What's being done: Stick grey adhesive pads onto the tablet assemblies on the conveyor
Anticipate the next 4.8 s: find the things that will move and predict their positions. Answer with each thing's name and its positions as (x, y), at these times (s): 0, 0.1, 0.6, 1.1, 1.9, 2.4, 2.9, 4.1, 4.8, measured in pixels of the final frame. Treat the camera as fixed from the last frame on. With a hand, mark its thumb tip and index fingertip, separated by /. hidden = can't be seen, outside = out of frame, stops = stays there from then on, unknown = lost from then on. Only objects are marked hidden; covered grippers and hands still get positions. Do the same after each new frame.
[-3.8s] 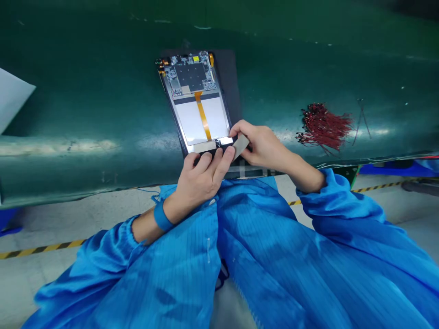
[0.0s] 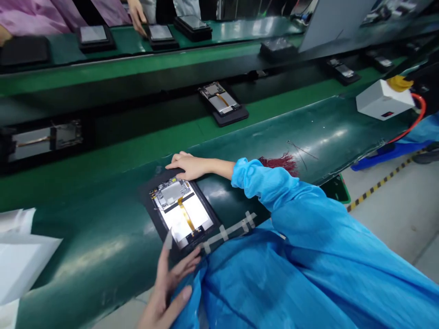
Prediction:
grey adhesive pad: (169, 238) (136, 246) (173, 235) (183, 242) (192, 238) (194, 236) (194, 236) (195, 231) (187, 227)
left hand: (185, 268)/(167, 233) (173, 265)/(140, 239) (171, 249)/(172, 237) (185, 258)/(186, 245) (185, 259)/(187, 244) (188, 254)/(192, 240) (188, 254)/(192, 238) (191, 251)/(195, 238) (192, 240)/(199, 224)
right hand: (177, 174)/(166, 167) (180, 175)/(171, 170) (184, 234)/(175, 219) (190, 237)/(194, 241) (200, 232)/(205, 237) (204, 231)/(205, 237) (205, 229)/(206, 234) (218, 228)/(202, 229) (259, 181)/(257, 184)

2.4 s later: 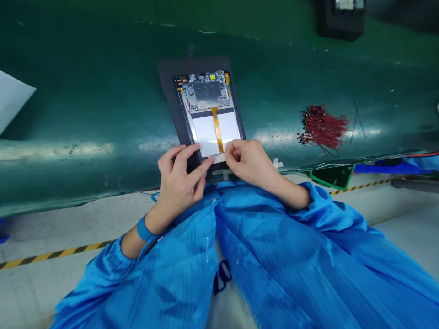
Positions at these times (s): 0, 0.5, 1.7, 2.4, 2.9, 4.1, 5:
grey adhesive pad: (217, 158) (216, 158) (215, 155) (217, 143) hidden (220, 147) (220, 147)
thin red wire with black component: hidden hidden hidden (298, 127) (269, 135) (234, 146) (228, 145)
left hand: (203, 174)/(214, 160) (202, 174)/(214, 159) (203, 173)/(213, 161) (214, 161)/(234, 145) (265, 141)/(262, 143) (218, 164)/(223, 154) (217, 164)/(227, 153)
right hand: (229, 157)/(231, 163) (228, 157)/(229, 161) (240, 162)/(224, 156) (298, 134)/(293, 136) (276, 133)/(275, 136) (244, 149)/(240, 153) (236, 149)/(235, 156)

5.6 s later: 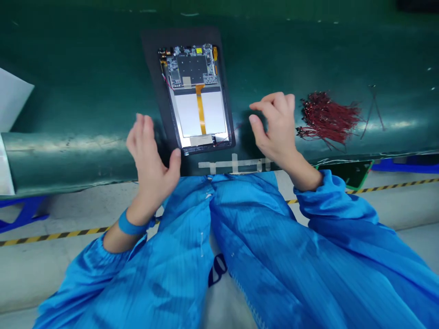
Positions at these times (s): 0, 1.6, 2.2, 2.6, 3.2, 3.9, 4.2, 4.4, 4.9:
open tablet assembly on black foam tray: hidden outside (195, 102) stops
thin red wire with black component: hidden hidden hidden (301, 103) (232, 131) (216, 135) (214, 137) (220, 140) (215, 142)
left hand: (184, 152)/(166, 122) (152, 4)/(124, 5) (190, 157)/(190, 156) (210, 149)/(210, 146) (228, 134)/(231, 132) (218, 138)/(212, 139) (215, 133)/(211, 142) (202, 140)/(202, 132) (198, 157)/(207, 151)
right hand: (245, 120)/(244, 112) outside (338, 78)/(326, 81) (303, 102)/(297, 103) (233, 128)/(236, 118) (222, 138)/(219, 145) (221, 136)/(222, 143) (228, 141)/(228, 147) (221, 145)/(220, 149)

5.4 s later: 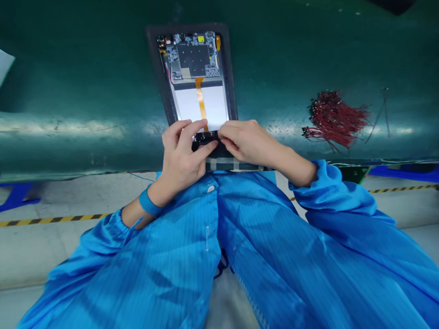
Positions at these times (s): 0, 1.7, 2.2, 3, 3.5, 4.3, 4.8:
white backing sheet with grey pads: (5, 64) outside outside (50, 151) (55, 152) (86, 150) (45, 125)
grey adhesive pad: hidden hidden hidden hidden hidden (21, 132) (70, 95)
right hand: (225, 140)/(222, 145) (29, 123)/outside (22, 128)/(6, 94) (86, 111)/(42, 100) (94, 108)/(53, 98) (43, 108)/(56, 117) (75, 72)/(94, 91)

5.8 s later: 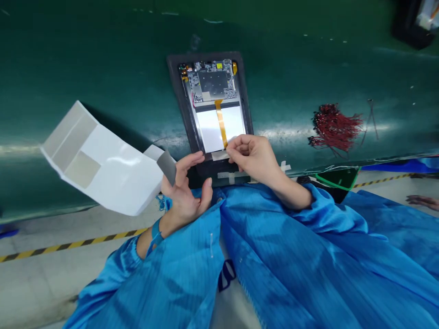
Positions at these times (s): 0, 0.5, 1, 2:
grey adhesive pad: (167, 166) (181, 163) (206, 149) (206, 151)
left hand: (211, 180)/(184, 165) (212, 178)/(206, 159) (213, 177)/(215, 156) (213, 176)/(215, 156)

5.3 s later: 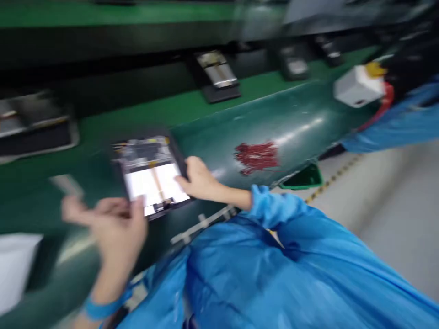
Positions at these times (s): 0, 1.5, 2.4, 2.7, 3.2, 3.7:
open tablet assembly on black foam tray: (151, 175) (160, 191) stops
grey adhesive pad: hidden (170, 231) (172, 228) (176, 224) (176, 219) (173, 224)
thin red wire with black component: hidden hidden hidden hidden (236, 171) (217, 186)
right hand: (169, 176)/(180, 166) (181, 222)/(186, 224) (187, 216)/(192, 218) (204, 199)/(211, 202) (236, 171)/(234, 174) (218, 185)/(216, 171)

